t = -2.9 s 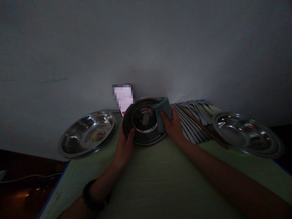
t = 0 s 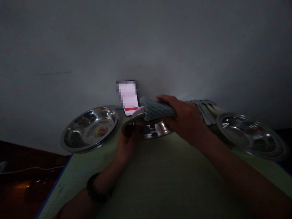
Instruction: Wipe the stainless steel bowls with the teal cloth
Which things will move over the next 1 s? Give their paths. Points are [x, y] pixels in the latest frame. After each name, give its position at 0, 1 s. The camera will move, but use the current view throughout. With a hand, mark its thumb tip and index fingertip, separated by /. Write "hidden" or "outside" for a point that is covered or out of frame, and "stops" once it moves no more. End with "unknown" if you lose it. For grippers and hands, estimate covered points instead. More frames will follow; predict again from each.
teal cloth: [156, 109] [170, 111]
right hand: [165, 114]/[155, 102] [173, 105]/[168, 104]

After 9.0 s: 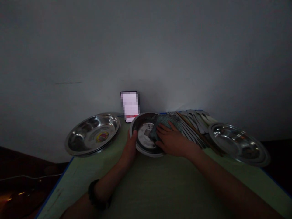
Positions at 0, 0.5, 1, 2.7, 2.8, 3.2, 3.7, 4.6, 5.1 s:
right hand: [156, 142]/[155, 132] [160, 125]/[161, 112] [162, 128]/[162, 114] [161, 124]/[161, 113] [161, 124]/[161, 110] [161, 124]/[162, 110] [162, 124]/[164, 110] [162, 124]/[161, 113] [162, 125]/[162, 114]

